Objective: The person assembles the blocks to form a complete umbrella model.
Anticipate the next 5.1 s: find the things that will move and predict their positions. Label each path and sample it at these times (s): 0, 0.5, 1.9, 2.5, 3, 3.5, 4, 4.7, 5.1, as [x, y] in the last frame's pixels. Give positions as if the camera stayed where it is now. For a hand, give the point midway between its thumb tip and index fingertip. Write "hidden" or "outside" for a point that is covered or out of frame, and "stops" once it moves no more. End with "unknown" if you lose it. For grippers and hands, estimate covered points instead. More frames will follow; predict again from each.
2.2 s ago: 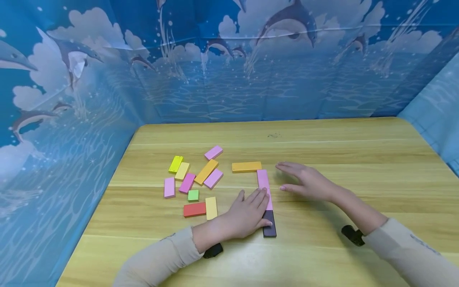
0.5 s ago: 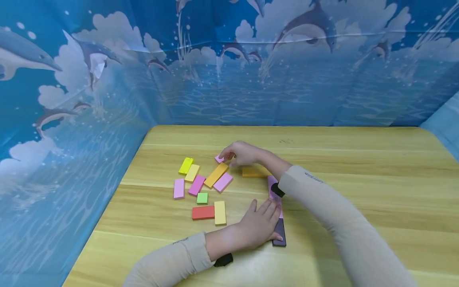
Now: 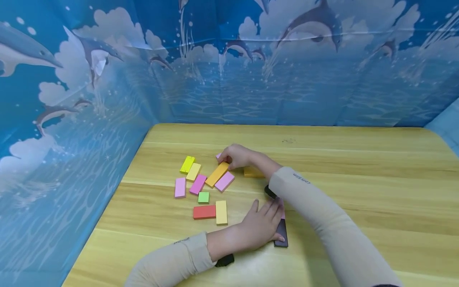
long orange block: [217, 174] [218, 174] [240, 163] [267, 163] [286, 166] [294, 168] [294, 171] stops
right hand: [231, 166] [231, 168] [254, 161] [282, 162] [302, 166] [310, 169] [309, 172] stops

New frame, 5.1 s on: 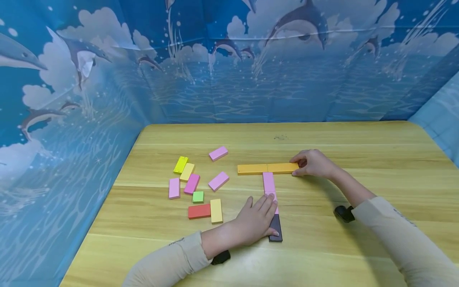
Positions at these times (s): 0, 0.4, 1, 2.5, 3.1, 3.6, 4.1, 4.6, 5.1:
right hand: [299, 168] [299, 169] [298, 168] [273, 145] [243, 145] [230, 147] [227, 150] [228, 154] [233, 150]

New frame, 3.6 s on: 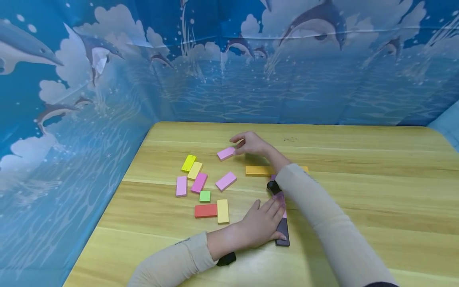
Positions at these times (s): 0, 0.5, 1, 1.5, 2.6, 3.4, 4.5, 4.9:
light pink block: [226, 153] [226, 153] [227, 154] [231, 150] [269, 144] [300, 154] [311, 163] [311, 164]
right hand: [239, 147] [235, 150] [237, 154] [241, 151] [279, 146] [311, 156] [321, 166] [323, 166]

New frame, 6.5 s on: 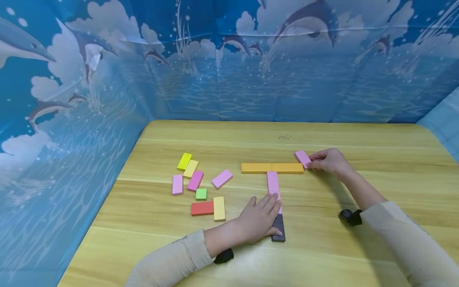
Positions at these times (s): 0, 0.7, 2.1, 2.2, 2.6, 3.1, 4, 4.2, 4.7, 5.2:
light pink block: [222, 179] [222, 179] [222, 179] [222, 179] [222, 178] [222, 178] [222, 176] [222, 172] [236, 159] [255, 153]
right hand: [314, 162] [315, 160] [238, 162] [235, 165] [232, 172] [232, 176] [234, 174] [234, 171] [247, 160] [267, 155]

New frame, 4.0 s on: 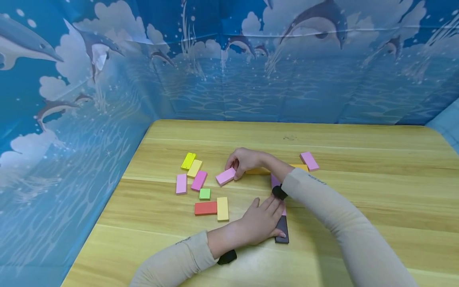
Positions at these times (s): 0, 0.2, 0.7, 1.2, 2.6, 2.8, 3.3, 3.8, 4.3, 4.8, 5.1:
light pink block: [226, 176] [225, 172] [239, 160] [259, 154] [293, 145] stops
right hand: [237, 175] [238, 172] [251, 161] [271, 156] [303, 147] stops

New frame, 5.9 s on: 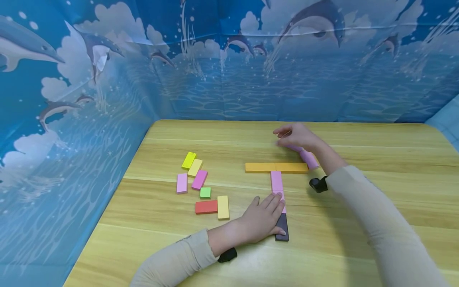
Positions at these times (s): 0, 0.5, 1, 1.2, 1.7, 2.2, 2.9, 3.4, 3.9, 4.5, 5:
dark pink block: [199, 179] [199, 179] [199, 179] [199, 179] [199, 179] [199, 180] [200, 181] [200, 182] [203, 180] [205, 176] [209, 168]
right hand: [282, 138] [253, 145] [230, 157] [223, 161] [211, 172] [209, 176] [211, 178] [211, 180] [215, 178] [217, 174] [221, 167]

